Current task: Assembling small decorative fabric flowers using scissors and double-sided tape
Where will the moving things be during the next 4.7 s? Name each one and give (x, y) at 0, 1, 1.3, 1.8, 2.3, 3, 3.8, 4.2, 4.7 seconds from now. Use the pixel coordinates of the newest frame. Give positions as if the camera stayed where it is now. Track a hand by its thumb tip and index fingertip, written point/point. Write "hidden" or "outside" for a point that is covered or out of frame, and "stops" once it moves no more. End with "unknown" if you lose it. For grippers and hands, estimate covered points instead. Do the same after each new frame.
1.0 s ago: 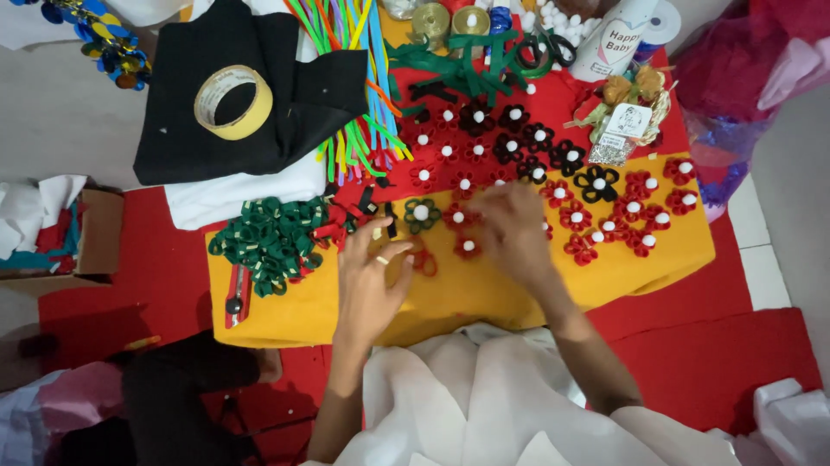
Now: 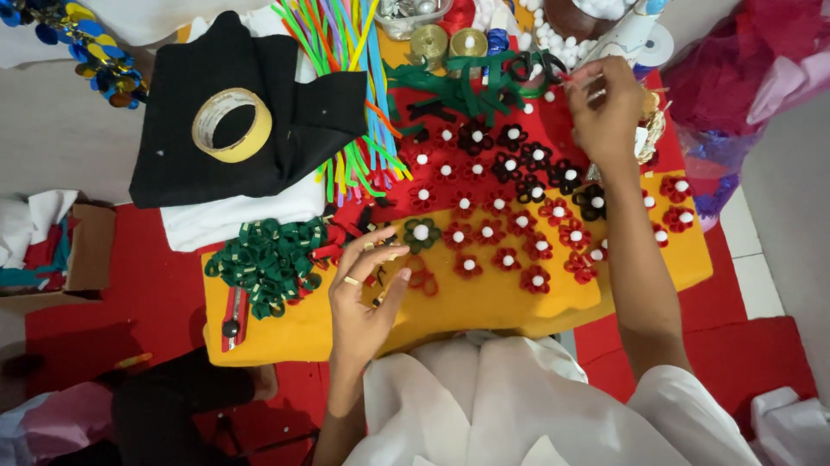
red fabric strip: (568, 79) (604, 71) (600, 100) (496, 234) (499, 236) (481, 273) (457, 239) (474, 237) (471, 228)
left hand: (404, 268)/(406, 249) (421, 268)/(425, 249) (423, 264)/(426, 247) (474, 240)/(469, 229) (455, 245)/(453, 240) (477, 256)/(476, 245) (459, 251)/(458, 245) (460, 240)/(454, 238) (461, 241)/(453, 243)
right hand: (575, 80)/(577, 81) (612, 72)/(611, 71) (591, 98)/(603, 106) (508, 225)/(524, 223) (541, 221)/(538, 225) (477, 264)/(480, 257) (453, 249)/(450, 241) (515, 243)/(514, 246) (469, 238)/(516, 186)

